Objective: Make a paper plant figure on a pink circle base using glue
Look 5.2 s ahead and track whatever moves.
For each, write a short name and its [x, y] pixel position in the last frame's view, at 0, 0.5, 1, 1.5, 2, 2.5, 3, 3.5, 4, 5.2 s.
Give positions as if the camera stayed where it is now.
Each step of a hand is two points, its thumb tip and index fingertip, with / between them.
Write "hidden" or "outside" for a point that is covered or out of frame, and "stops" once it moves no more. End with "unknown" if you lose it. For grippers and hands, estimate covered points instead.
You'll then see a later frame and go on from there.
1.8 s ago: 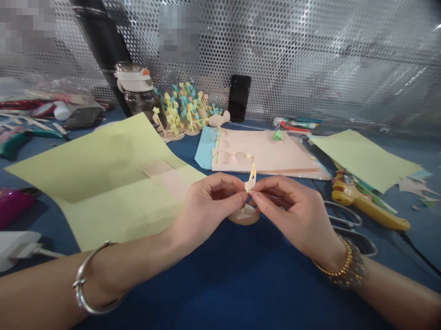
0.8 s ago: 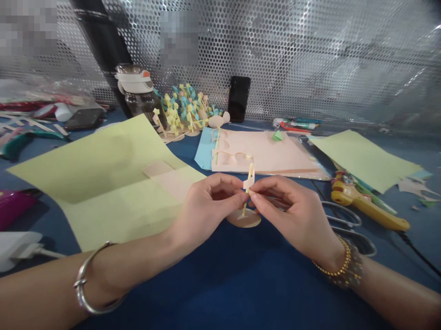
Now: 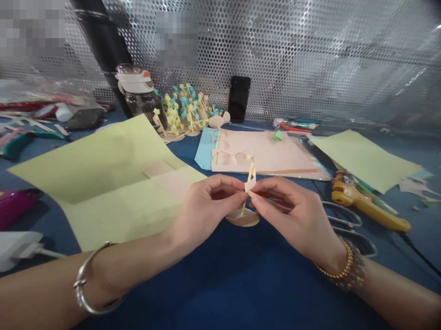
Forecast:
paper plant figure with pink spiral and round base: [247, 194] [248, 193] [250, 196] [245, 191] [259, 186] [255, 190] [249, 191] [241, 186] [244, 188] [246, 186]
left hand: [252, 194]/[245, 192] [252, 194]/[246, 192] [255, 198]/[250, 196] [249, 190]/[237, 182] [241, 181]/[240, 186] [249, 191]/[246, 192] [255, 202]/[248, 192] [249, 191]/[239, 186] [247, 193]/[239, 183] [250, 197]/[242, 179]
right hand: [253, 199]/[250, 194] [263, 185]/[265, 191] [253, 194]/[256, 195] [251, 198]/[252, 199] [256, 195]/[262, 199] [255, 200]/[258, 201] [252, 202]/[258, 205] [259, 194]/[258, 184] [257, 199]/[261, 202] [254, 196]/[252, 203]

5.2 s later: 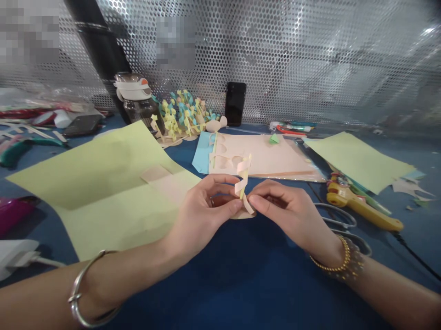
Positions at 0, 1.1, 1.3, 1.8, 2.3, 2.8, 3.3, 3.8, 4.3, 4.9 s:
paper plant figure with pink spiral and round base: [242, 190] [247, 195] [250, 192] [256, 187] [252, 190] [250, 191] [250, 192] [246, 188] [248, 194] [247, 186]
left hand: [245, 200]/[237, 183] [252, 206]/[242, 187] [246, 199]/[243, 186] [244, 198]/[246, 198] [245, 199]/[246, 201] [248, 201]/[248, 205] [252, 205]/[251, 205] [249, 201]/[247, 202] [255, 205]/[252, 204] [248, 198]/[245, 196]
right hand: [249, 199]/[247, 206] [249, 201]/[248, 201] [251, 197]/[251, 198] [255, 192]/[256, 193] [252, 195]/[252, 196] [249, 196]/[250, 197] [250, 196]/[250, 197] [249, 202]/[243, 197] [251, 204]/[248, 198] [250, 200]/[246, 204]

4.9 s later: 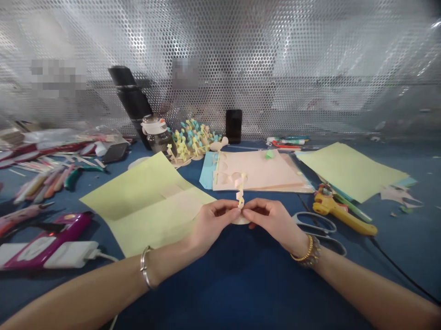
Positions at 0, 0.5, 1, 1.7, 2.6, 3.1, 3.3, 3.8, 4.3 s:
paper plant figure with pink spiral and round base: [240, 200] [240, 197] [242, 199] [242, 202] [240, 210] [245, 214] [247, 216] [245, 213] [243, 207]
left hand: [241, 209]/[240, 207] [241, 207]/[242, 205] [243, 209]/[244, 207] [243, 213]/[240, 213] [241, 218]/[239, 218] [245, 224]/[243, 222] [245, 225]/[243, 225] [244, 221]/[242, 222] [242, 214]/[242, 217]
right hand: [242, 211]/[241, 214] [242, 207]/[241, 209] [242, 209]/[241, 214] [241, 212]/[242, 217] [239, 220]/[243, 229] [244, 226]/[245, 229] [246, 225]/[248, 232] [243, 222]/[245, 228] [244, 216]/[244, 219]

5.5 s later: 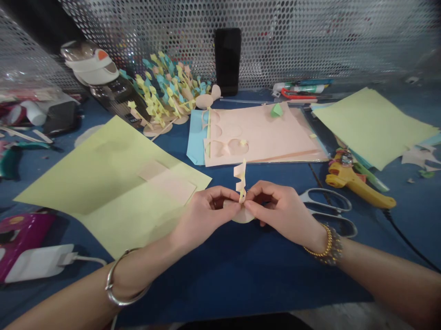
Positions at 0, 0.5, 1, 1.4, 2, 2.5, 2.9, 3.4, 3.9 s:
paper plant figure with pink spiral and round base: [242, 192] [237, 186] [235, 182] [237, 182] stops
left hand: [241, 203]/[240, 202] [240, 199]/[237, 198] [237, 194]/[235, 195] [238, 196]/[236, 196] [240, 200]/[239, 197] [240, 201]/[240, 196] [240, 201]/[239, 197] [241, 201]/[237, 198] [240, 197]/[237, 195]
right hand: [245, 203]/[247, 205] [273, 186]/[269, 182] unknown

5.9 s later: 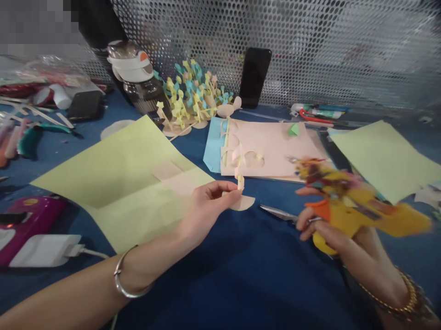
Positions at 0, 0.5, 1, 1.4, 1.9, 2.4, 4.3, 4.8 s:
paper plant figure with pink spiral and round base: [240, 181] [241, 183] [244, 184] [244, 184] [244, 184] [244, 184] [247, 187] [255, 199]
yellow hot glue gun: [351, 207] [316, 216] [313, 214] [312, 213] [310, 213] [311, 213] hidden [377, 229]
left hand: [241, 190]/[238, 192] [241, 192]/[239, 192] [243, 194]/[240, 193] [243, 194]/[241, 194] [244, 194]/[241, 194] [244, 194]/[241, 194] [248, 199]/[244, 201] [256, 212]/[252, 212]
right hand: [312, 217]/[298, 210] [298, 229]/[289, 233] [292, 225]/[290, 237] [289, 224]/[292, 243] [286, 222]/[295, 245] [287, 224]/[299, 248] unknown

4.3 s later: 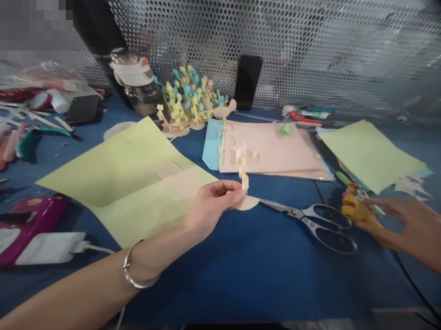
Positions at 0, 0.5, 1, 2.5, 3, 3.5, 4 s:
paper plant figure with pink spiral and round base: [244, 180] [252, 189] stops
left hand: [246, 190]/[242, 192] [253, 201]/[249, 201] [255, 203]/[253, 203] stops

